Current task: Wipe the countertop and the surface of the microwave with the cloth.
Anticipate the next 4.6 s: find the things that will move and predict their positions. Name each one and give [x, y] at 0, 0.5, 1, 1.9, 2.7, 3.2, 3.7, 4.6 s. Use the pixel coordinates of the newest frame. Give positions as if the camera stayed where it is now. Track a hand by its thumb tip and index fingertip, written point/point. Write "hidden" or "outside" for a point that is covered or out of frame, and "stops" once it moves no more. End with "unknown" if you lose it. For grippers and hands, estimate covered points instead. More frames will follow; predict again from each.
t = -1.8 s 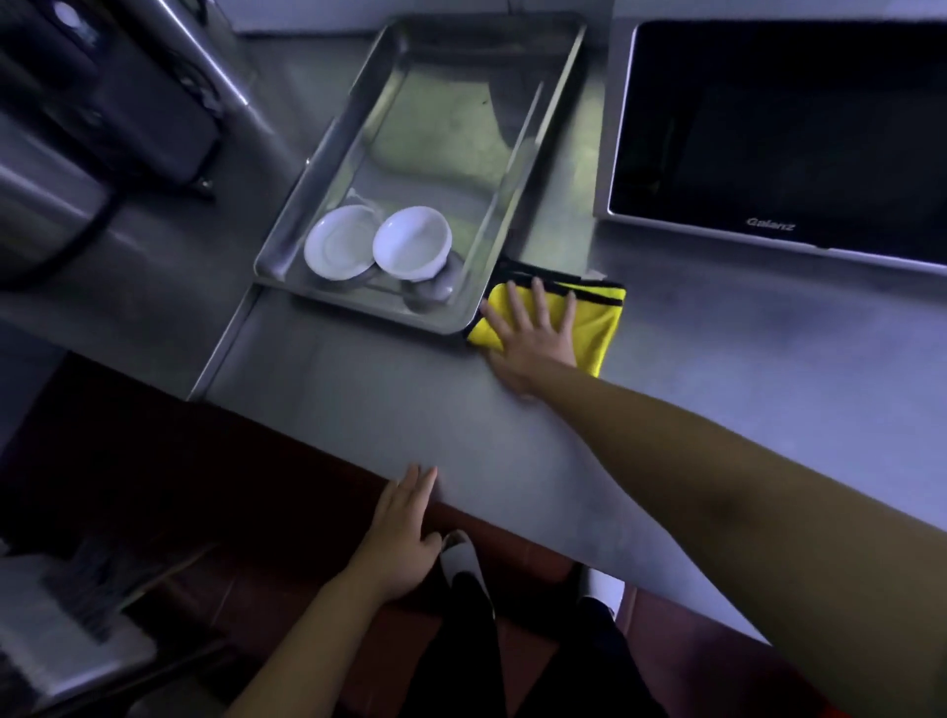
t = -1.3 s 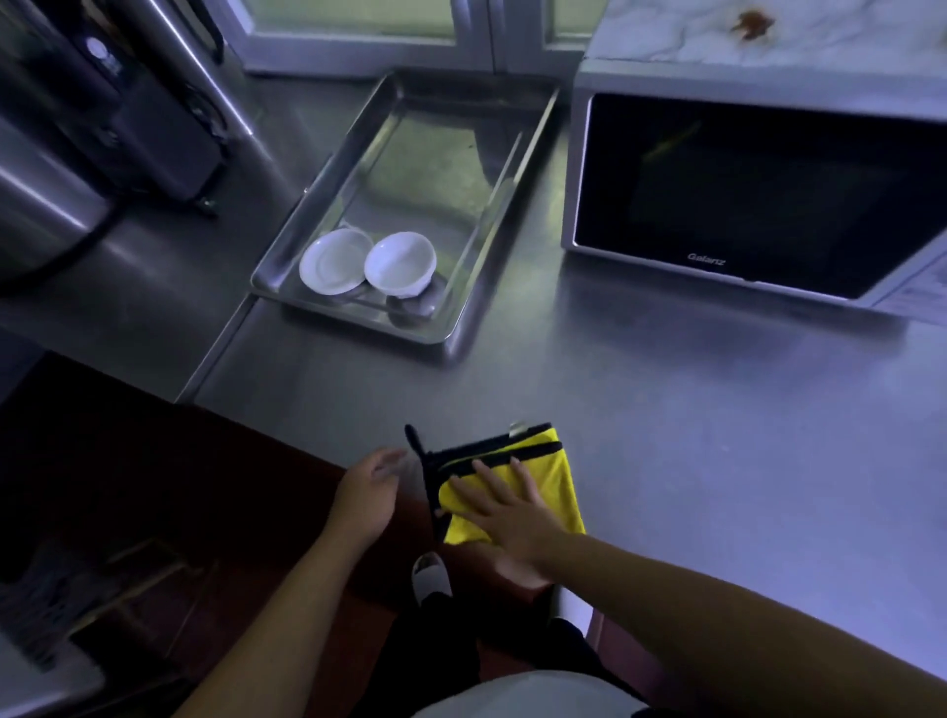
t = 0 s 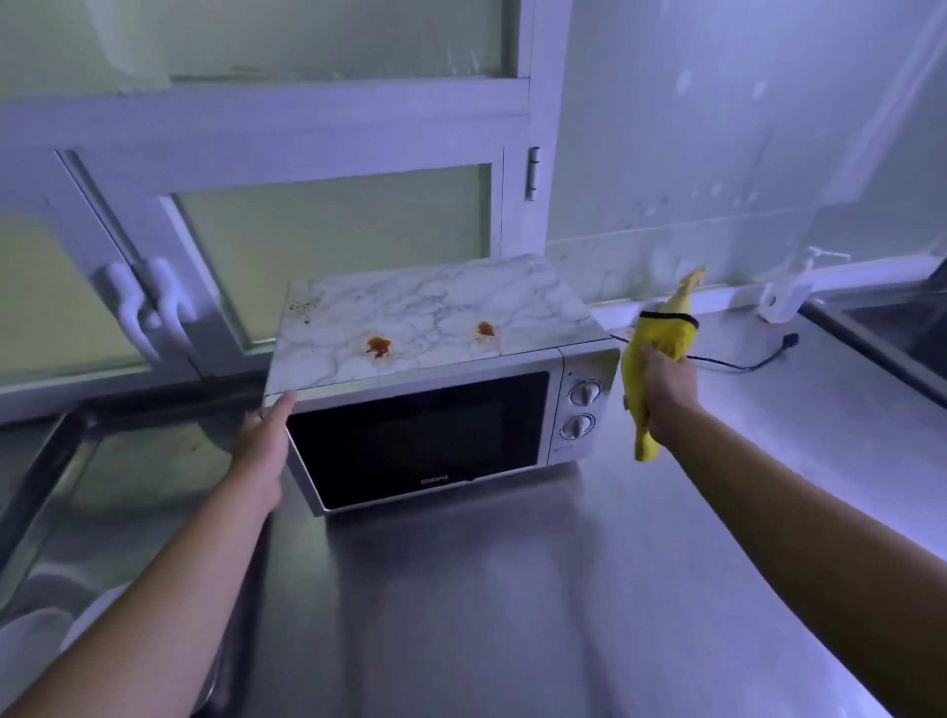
yellow cloth with black trim: [654, 373] [615, 357] [627, 343] [669, 486] [715, 454] [654, 434] [561, 324] [553, 416]
microwave with marble-patterned top: [441, 378] [436, 376] [446, 397] [461, 433] [471, 475] [483, 468] stops
left hand: [293, 389]/[290, 402] [291, 389]/[299, 394] [320, 443]/[315, 446] [264, 416]/[273, 417] [262, 557]/[274, 552] [288, 492]/[263, 481] [275, 487]/[245, 470] [277, 497]/[248, 476]
right hand: [643, 346]/[636, 358] [596, 329]/[604, 346] [607, 319]/[619, 326] [649, 457]/[647, 476] [689, 436]/[687, 457] [604, 483]/[580, 417] [514, 337]/[514, 309] [482, 441]/[491, 398]

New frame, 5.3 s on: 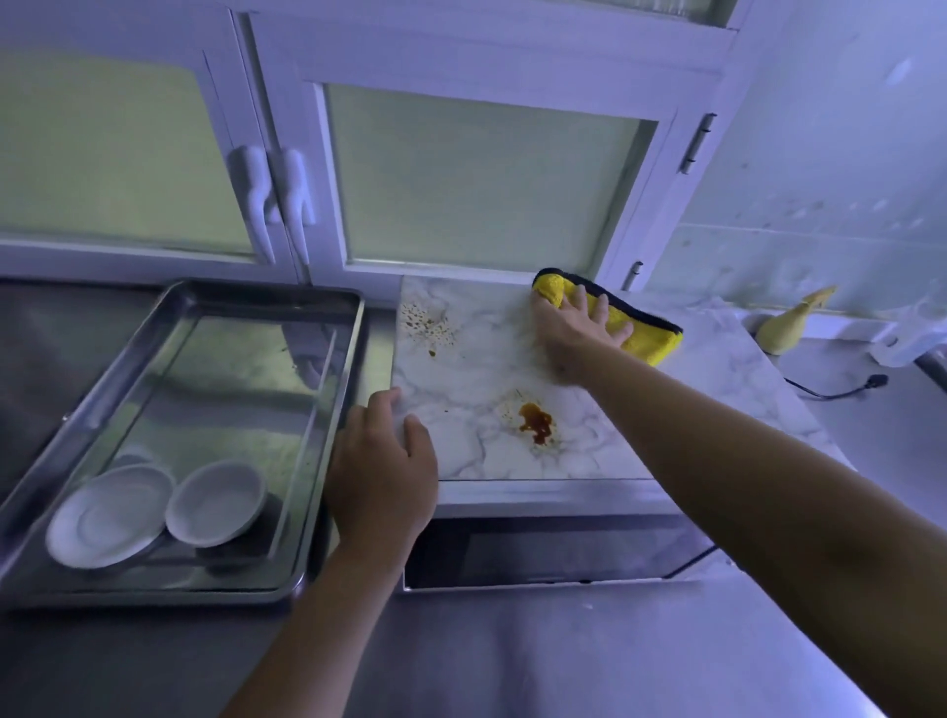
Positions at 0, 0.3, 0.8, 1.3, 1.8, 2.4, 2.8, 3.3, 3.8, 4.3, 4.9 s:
yellow cloth with black trim: [610, 318] [547, 297] [558, 387] [568, 394] [449, 289] [457, 404] [446, 634] outside outside [702, 579] [513, 447]
left hand: [406, 419]/[396, 391] [402, 420]/[396, 394] [405, 418]/[393, 390] [395, 421]/[391, 391] [358, 434]/[355, 381] [310, 473]/[267, 420] [361, 529]/[374, 489] outside/[701, 682] [875, 713]/[798, 515] [680, 553]/[632, 527] [522, 544]/[544, 459]
right hand: [537, 294]/[557, 289] [485, 294]/[498, 272] [477, 402]/[499, 356] [483, 354]/[524, 341] [386, 292]/[390, 274] [387, 449]/[385, 384] [432, 639]/[385, 615] [815, 634]/[698, 624] [939, 687]/[798, 639] [741, 463]/[706, 451] [616, 373]/[604, 359]

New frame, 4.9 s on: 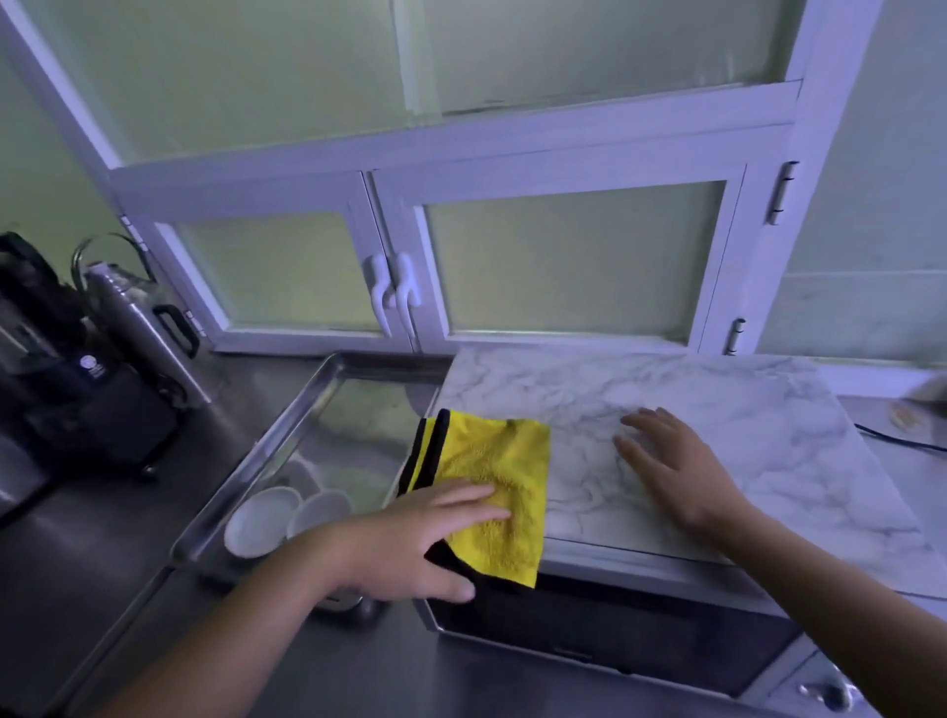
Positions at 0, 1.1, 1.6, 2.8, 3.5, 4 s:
yellow cloth with black trim: [481, 496] [504, 388] [565, 528] [787, 432] [652, 558] [464, 529]
left hand: [470, 582]/[515, 512] [561, 391]/[543, 351] [642, 559]/[620, 473] [882, 455]/[857, 400] [744, 607]/[724, 501] [495, 583]/[484, 468]
right hand: [617, 437]/[618, 423] [602, 426]/[613, 409] [727, 482]/[731, 435] outside [806, 562]/[785, 482] [719, 618]/[700, 546]

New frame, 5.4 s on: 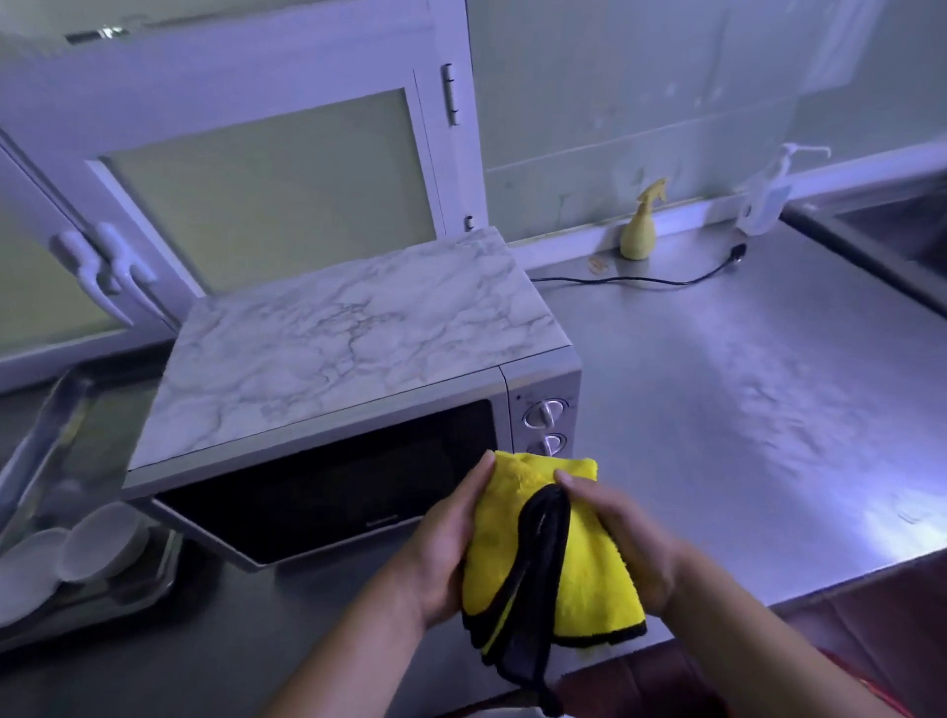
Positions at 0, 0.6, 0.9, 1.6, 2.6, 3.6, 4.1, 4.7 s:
yellow cloth with black trim: [547, 560] [523, 580] [510, 625] [526, 487] [410, 458] [180, 615] [360, 522] [440, 419]
left hand: [495, 454]/[544, 479] [419, 534]/[430, 508] [404, 582]/[426, 555] [364, 343]/[377, 315] [287, 373]/[309, 335] stops
right hand: [538, 485]/[501, 506] [537, 562]/[525, 532] [534, 637]/[538, 582] [564, 436]/[535, 443] [402, 399]/[463, 404] [235, 573]/[238, 549] [340, 503]/[391, 468] [424, 401]/[487, 385]

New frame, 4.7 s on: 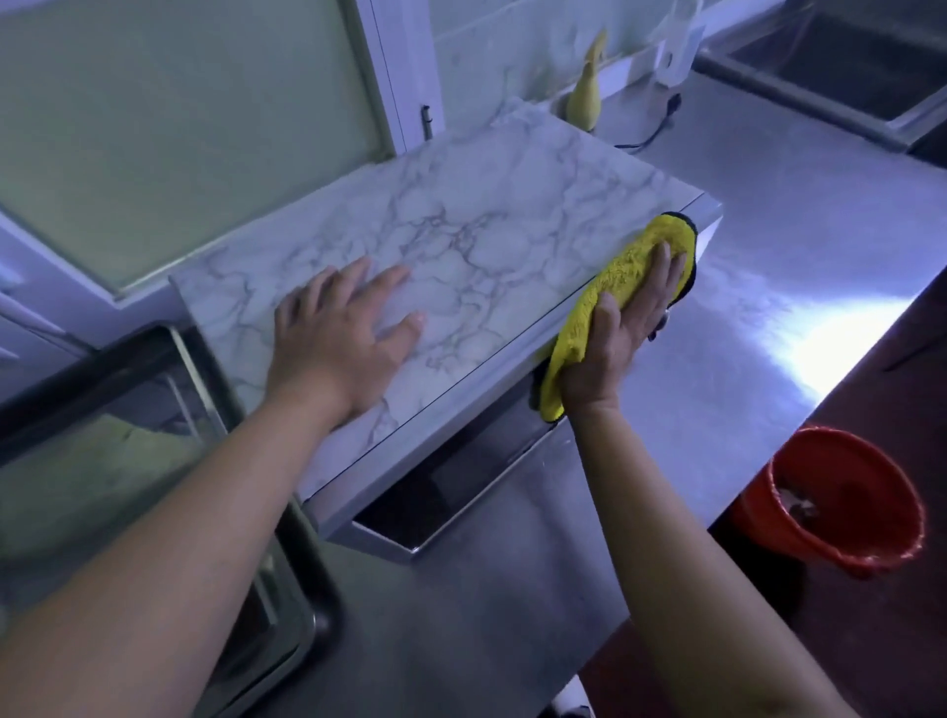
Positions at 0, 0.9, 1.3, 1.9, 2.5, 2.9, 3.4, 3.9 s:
yellow cloth with black trim: [618, 308] [412, 509] [359, 543] [488, 609] [650, 332] [590, 398] [471, 502] [378, 590]
right hand: [610, 290]/[657, 255] [419, 477]/[486, 451] [290, 530]/[419, 506] [514, 587]/[490, 576] [628, 357]/[668, 297] [596, 361]/[594, 365] [491, 457]/[476, 458] [413, 530]/[376, 554]

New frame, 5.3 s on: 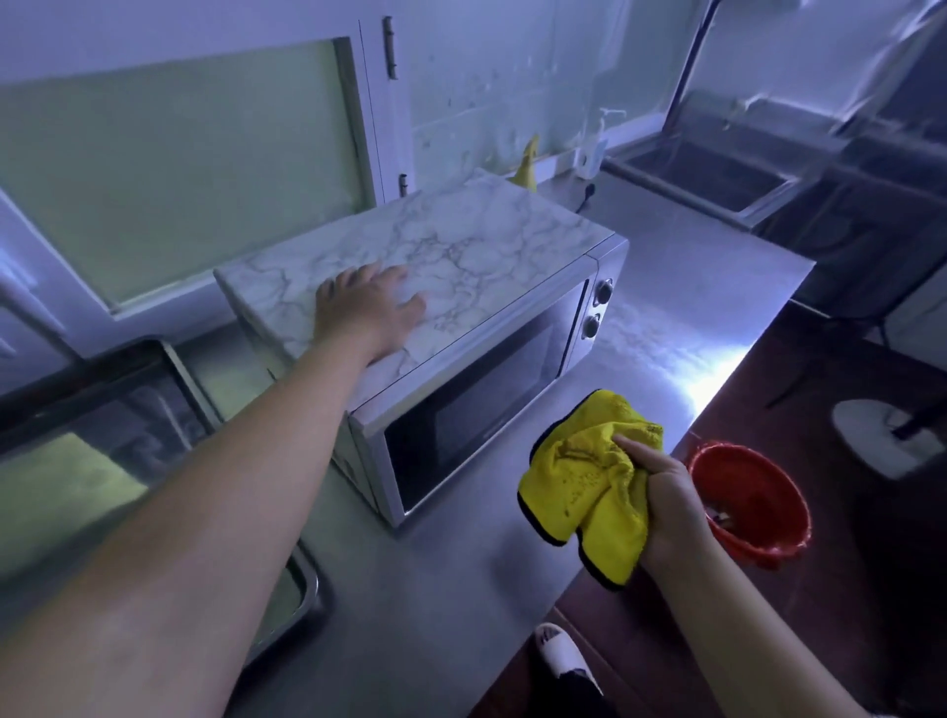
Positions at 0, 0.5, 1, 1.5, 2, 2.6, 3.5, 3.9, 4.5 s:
yellow cloth with black trim: [592, 486] [631, 248] [575, 356] [622, 375] [617, 269] [596, 343] [615, 426] [658, 400] [670, 352]
left hand: [420, 295]/[402, 269] [512, 259]/[499, 236] [516, 252]/[505, 238] [516, 250]/[505, 237] [517, 250]/[505, 238] [516, 251]/[505, 237] [520, 247]/[503, 234] [521, 250]/[503, 243] [576, 245]/[581, 237]
right hand: [608, 439]/[581, 438] [602, 267]/[620, 224] [559, 349]/[589, 338] [630, 340]/[610, 349] [603, 294]/[622, 248] [580, 345]/[601, 326] [610, 411]/[601, 401] [681, 399]/[648, 382] [688, 338]/[669, 340]

